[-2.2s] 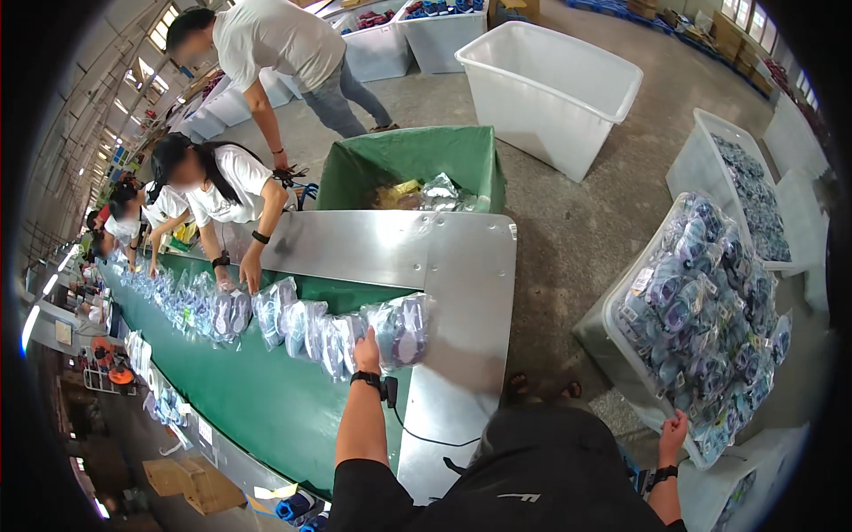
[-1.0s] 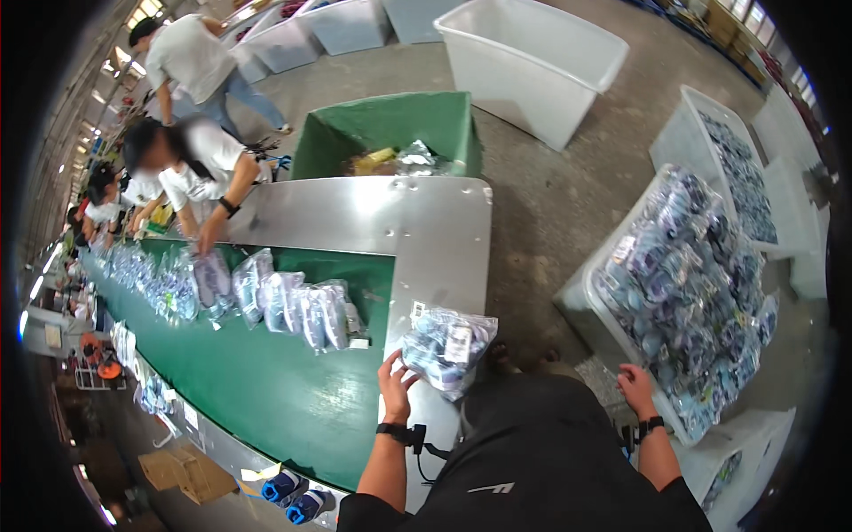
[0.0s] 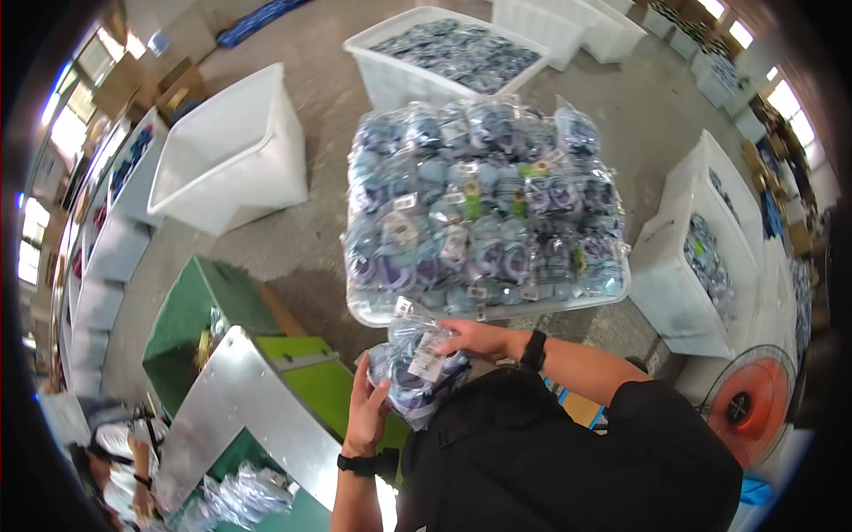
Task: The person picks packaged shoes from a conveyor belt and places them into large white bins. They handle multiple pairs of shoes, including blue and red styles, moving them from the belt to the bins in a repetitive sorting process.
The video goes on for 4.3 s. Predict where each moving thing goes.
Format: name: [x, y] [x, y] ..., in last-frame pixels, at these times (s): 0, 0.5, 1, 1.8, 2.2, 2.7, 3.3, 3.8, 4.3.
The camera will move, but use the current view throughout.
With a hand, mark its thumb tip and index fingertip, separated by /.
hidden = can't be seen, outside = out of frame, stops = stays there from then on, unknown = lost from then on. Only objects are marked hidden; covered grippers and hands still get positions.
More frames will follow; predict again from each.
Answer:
bagged pair of blue-purple shoes: [418, 366] [564, 249] [550, 251] stops
bagged pair of blue-purple shoes: [265, 489] [265, 489] [265, 489] [265, 489] [278, 472] [297, 502] [316, 482] [401, 389] [601, 279]
left hand: [386, 380]/[373, 355] [387, 397]/[384, 387] [355, 439]/[351, 435] [289, 489]/[286, 496] [291, 475]/[292, 483] [321, 509]/[303, 509] [330, 501]/[324, 480] [362, 412]/[365, 380] [506, 347]/[496, 314]
right hand: [435, 348]/[425, 331] [595, 255]/[586, 241] [595, 268]/[597, 258] [513, 321]/[512, 313] [525, 333]/[524, 325] [489, 342]/[487, 332] [432, 356]/[428, 347] [436, 363]/[428, 342] [588, 297]/[569, 282]

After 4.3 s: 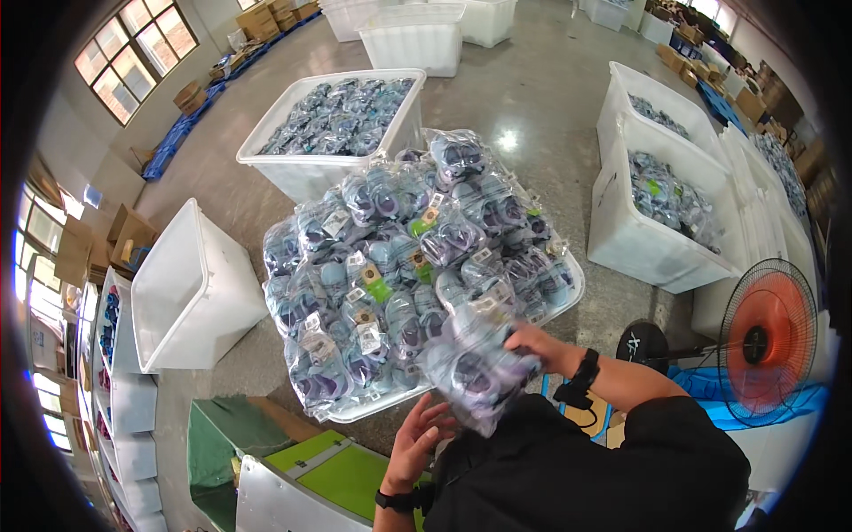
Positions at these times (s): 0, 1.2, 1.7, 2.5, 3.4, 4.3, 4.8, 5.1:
bagged pair of blue-purple shoes: [477, 362] [532, 263] stops
bagged pair of blue-purple shoes: outside outside outside outside outside [346, 449] [404, 350] [333, 275]
left hand: [434, 430]/[424, 395] [383, 509]/[378, 500] outside outside outside [311, 465]/[298, 406] [341, 376]/[341, 352] [332, 433]/[331, 423]
right hand: [508, 346]/[488, 334] [562, 260]/[575, 250] [507, 337]/[510, 342] [478, 413]/[483, 409] [394, 448]/[392, 439] [308, 401]/[323, 404] [382, 303]/[389, 309] [338, 228]/[341, 242]

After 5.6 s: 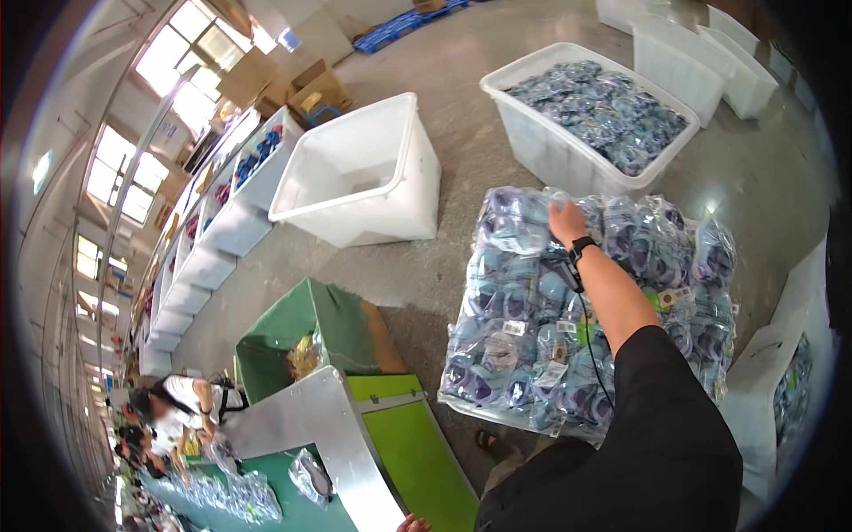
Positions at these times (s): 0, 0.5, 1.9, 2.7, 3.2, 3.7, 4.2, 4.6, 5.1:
bagged pair of blue-purple shoes: [310, 476] [310, 476] [346, 482] [368, 476] [391, 468] [437, 434] [499, 270] [516, 261] [516, 261]
left hand: [414, 524]/[415, 516] [386, 518]/[386, 512] [354, 496]/[341, 494] [350, 489]/[350, 477] [354, 474]/[363, 443] [387, 437]/[404, 413] [377, 475]/[380, 467] [378, 508]/[377, 502] outside
right hand: [552, 203]/[564, 207] [574, 268]/[570, 267] [450, 436]/[453, 428] [397, 442]/[397, 438] [376, 426]/[388, 434] [435, 403]/[438, 401] [527, 279]/[527, 269] [561, 274]/[570, 267] [496, 331]/[498, 313]

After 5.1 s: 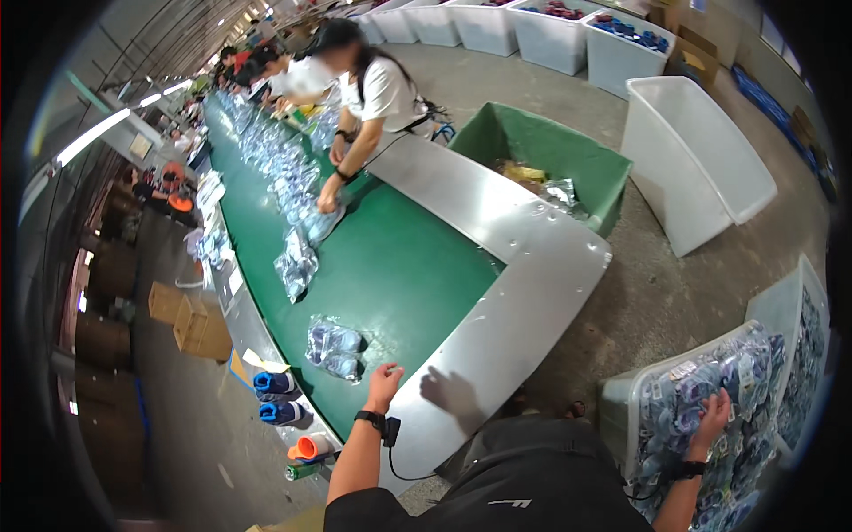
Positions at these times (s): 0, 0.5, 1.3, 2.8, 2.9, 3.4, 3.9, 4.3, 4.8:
bagged pair of blue-purple shoes with green tag: [335, 348] [340, 352] [369, 364] [528, 371] [555, 371] [626, 378] [648, 393] [652, 403] [726, 405]
left hand: [403, 371]/[396, 366] [348, 366]/[325, 358] [352, 363]/[334, 363] [476, 364]/[503, 344] [506, 377]/[514, 333] [597, 399]/[590, 334] [633, 397]/[627, 346] [609, 401]/[615, 373] [545, 379]/[545, 357]
right hand: [714, 396]/[721, 387] [620, 430]/[628, 413] [619, 429]/[625, 418] [591, 396]/[592, 379] [590, 394]/[587, 375] [642, 410]/[648, 373] [667, 415]/[666, 389] [675, 411]/[673, 394] [726, 431]/[722, 423]

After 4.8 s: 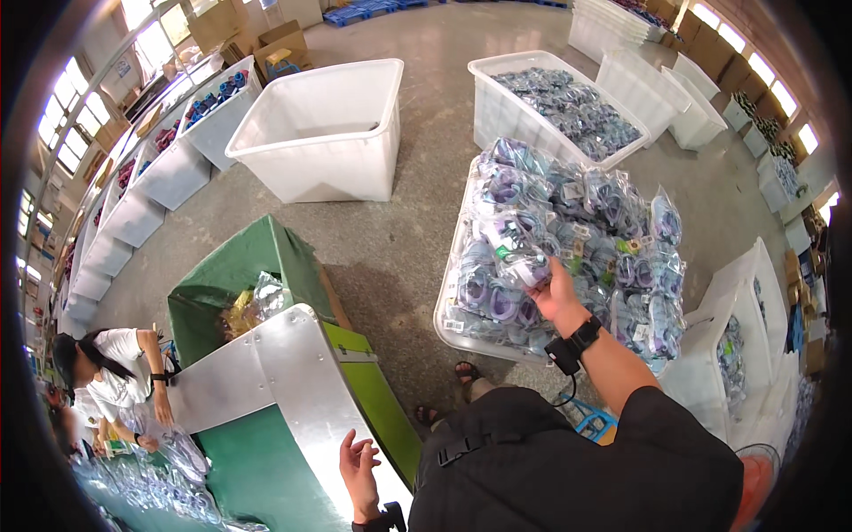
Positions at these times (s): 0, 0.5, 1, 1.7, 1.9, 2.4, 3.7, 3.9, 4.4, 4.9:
bagged pair of blue-purple shoes with green tag: [519, 249] [499, 271] [498, 268] [497, 275] [495, 278] [493, 273] [489, 286] stops
bagged pair of blue-purple shoes: outside outside outside outside outside outside [276, 531] [273, 521] [289, 509] [271, 505]
left hand: [367, 446]/[353, 431] [358, 464]/[342, 453] [341, 469]/[328, 459] [340, 483]/[331, 476] [336, 486]/[328, 479] [328, 493]/[321, 486] [278, 515]/[272, 521] [297, 501]/[293, 504] [291, 500]/[313, 504] [282, 518]/[283, 507]
right hand: [549, 255]/[538, 257] [513, 310]/[511, 306] [501, 291]/[499, 250] [485, 324]/[489, 280] [490, 316]/[495, 289] [500, 298]/[504, 276] [469, 371]/[455, 356] [466, 377]/[453, 361] [496, 384]/[485, 369] [516, 378]/[508, 363]

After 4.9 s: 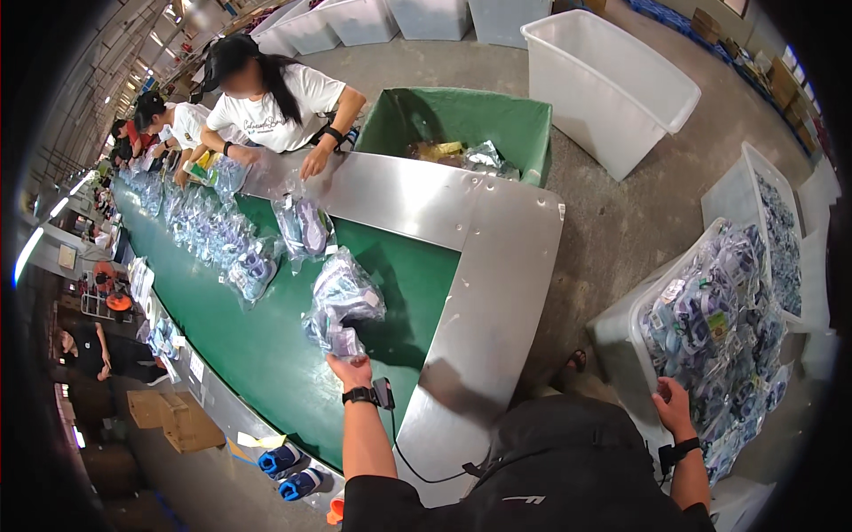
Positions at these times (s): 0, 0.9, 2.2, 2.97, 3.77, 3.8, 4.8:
bagged pair of blue-purple shoes: [334, 332] [480, 368] [481, 415] [457, 383] [506, 364] [518, 363] [798, 386]
left hand: [327, 350]/[338, 341] [463, 394]/[441, 377] [424, 374]/[425, 378] [428, 393]/[434, 408] [450, 371]/[457, 364] [456, 368]/[468, 359] [647, 367]/[643, 350]
right hand: [655, 397]/[661, 381] [501, 352]/[493, 340] [486, 359]/[497, 339] [489, 360]/[494, 362] [492, 349]/[491, 350] [497, 341]/[491, 346] [767, 377]/[768, 365]

